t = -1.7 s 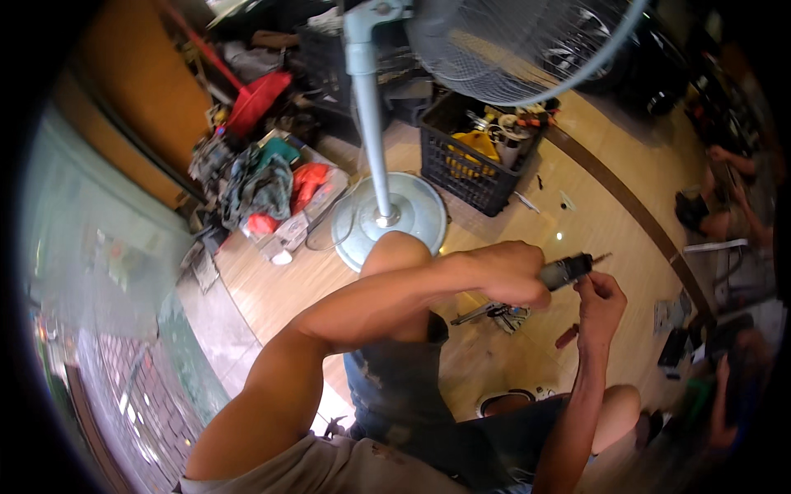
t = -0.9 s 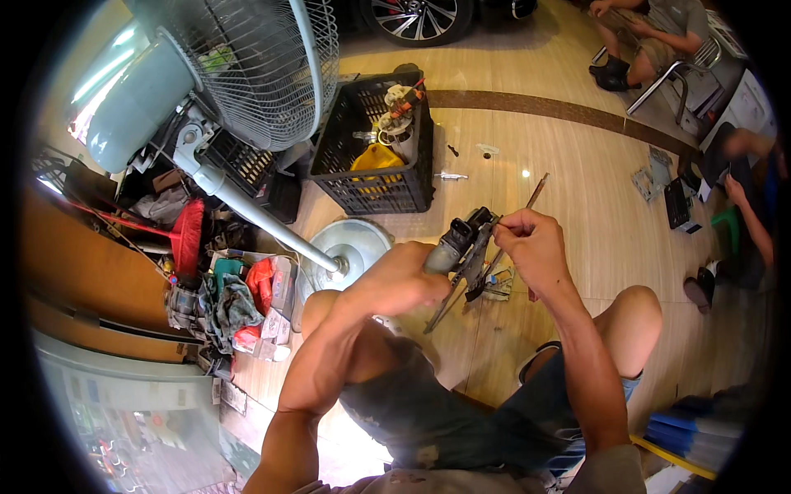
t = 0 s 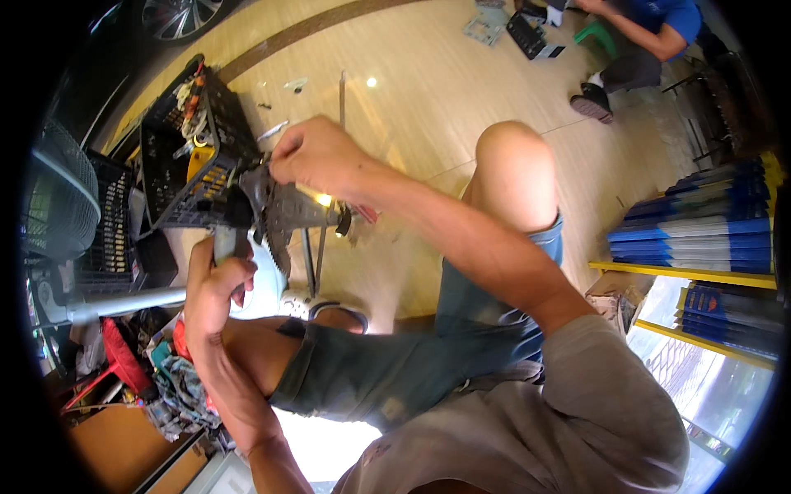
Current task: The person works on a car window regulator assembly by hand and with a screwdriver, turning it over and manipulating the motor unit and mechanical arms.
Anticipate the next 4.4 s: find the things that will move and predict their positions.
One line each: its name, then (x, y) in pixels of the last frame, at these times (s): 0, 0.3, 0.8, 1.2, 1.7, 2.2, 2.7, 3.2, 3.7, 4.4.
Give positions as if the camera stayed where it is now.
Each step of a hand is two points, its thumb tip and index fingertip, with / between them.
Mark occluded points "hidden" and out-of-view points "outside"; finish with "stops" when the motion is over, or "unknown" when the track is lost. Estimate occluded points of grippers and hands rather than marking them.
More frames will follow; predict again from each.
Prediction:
black and grey window motor: (235, 220) (234, 224) (238, 223) (242, 217) (247, 224) (241, 221) (233, 212) (250, 203) (253, 175) (228, 184)
metal window regulator arm assembly: (297, 216) (294, 221) (273, 241) (269, 266) (270, 274) (259, 263) (254, 257) (273, 266) (287, 289) (272, 281)
left hand: (241, 265)/(241, 257) (245, 266)/(245, 261) (254, 271)/(254, 265) (256, 263)/(258, 261) (260, 264)/(261, 268) (258, 251)/(262, 258) (253, 259)/(258, 267) (272, 239)/(272, 243) (270, 205)/(272, 206) (235, 206)/(230, 202)
right hand: (274, 180)/(279, 180) (273, 179)/(278, 185) (276, 185)/(278, 183) (281, 171)/(283, 177) (283, 171)/(284, 178) (277, 164)/(280, 168) (277, 164)/(282, 167) (290, 158)/(292, 163) (266, 183)/(264, 195) (306, 173)/(311, 177)

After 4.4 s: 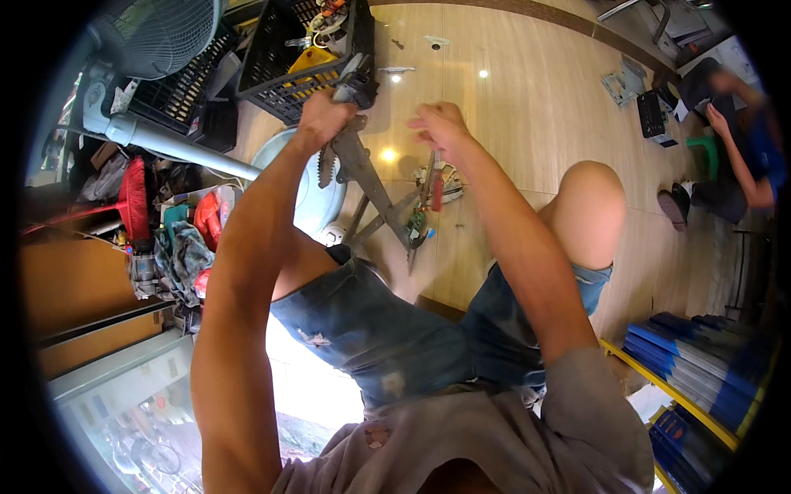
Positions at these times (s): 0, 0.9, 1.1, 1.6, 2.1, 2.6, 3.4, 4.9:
black and grey window motor: (353, 84) (317, 105) (317, 114) (310, 122) (357, 94) (401, 96) (437, 90) (367, 96)
metal window regulator arm assembly: (377, 195) (366, 180) (368, 184) (401, 215) stops
red-handled screwdriver: (438, 185) (480, 248) (475, 249) (476, 251) (488, 247) (525, 149) (539, 58) (497, 148)
left hand: (351, 107)/(344, 102) (315, 130)/(315, 128) (317, 134)/(317, 134) (318, 134)/(317, 142) (351, 129)/(358, 127) (394, 160)/(414, 150) (429, 164)/(452, 143) (376, 146)/(407, 125)
right hand: (431, 117)/(432, 122) (477, 217)/(478, 222) (478, 217)/(477, 222) (474, 218)/(474, 222) (474, 202)/(474, 206) (539, 45)/(532, 48) (546, 28)/(471, 34) (551, 399)/(541, 390)

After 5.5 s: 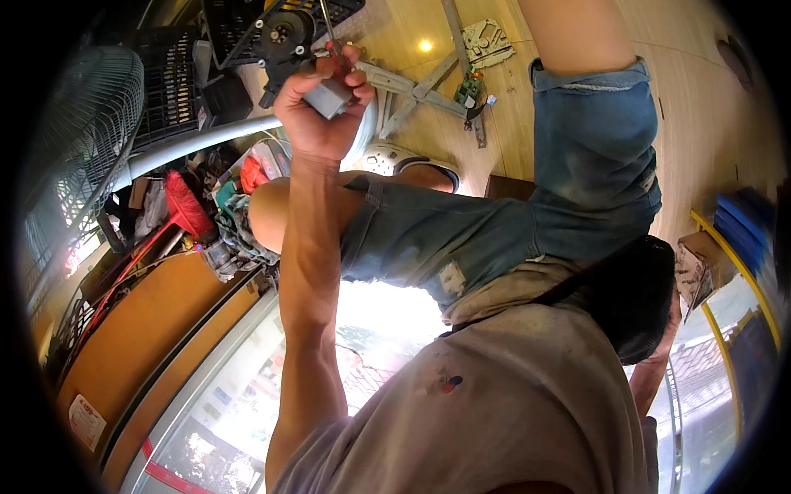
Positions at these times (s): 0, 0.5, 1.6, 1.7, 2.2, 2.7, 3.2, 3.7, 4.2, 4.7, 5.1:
black and grey window motor: (294, 52) (301, 59) (383, 122) (391, 119) (398, 116) (394, 119) (395, 119) (397, 119) stops
left hand: (310, 76)/(328, 58) (326, 85)/(342, 74) (374, 77)/(396, 75) (391, 79)/(407, 76) (404, 83)/(411, 82) (405, 93)/(411, 93) (409, 93)/(413, 95) (410, 95)/(415, 89) (414, 96)/(418, 100) stops
right hand: (673, 291)/(656, 272) (687, 274)/(671, 251) (642, 280)/(643, 242) (647, 280)/(649, 245) (649, 281)/(646, 245) (646, 284)/(637, 241) (648, 276)/(639, 241) (649, 273)/(639, 246) (669, 254)/(664, 240) (662, 263)/(655, 245) (665, 259)/(661, 241)

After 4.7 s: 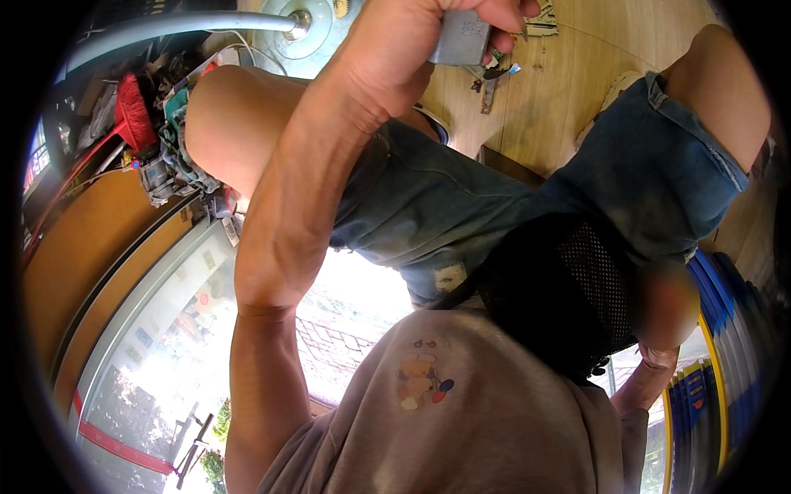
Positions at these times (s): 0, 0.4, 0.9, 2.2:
right hand: (643, 297)/(642, 279) (645, 294)/(646, 275) (642, 295)/(646, 275) (629, 321)/(628, 317)

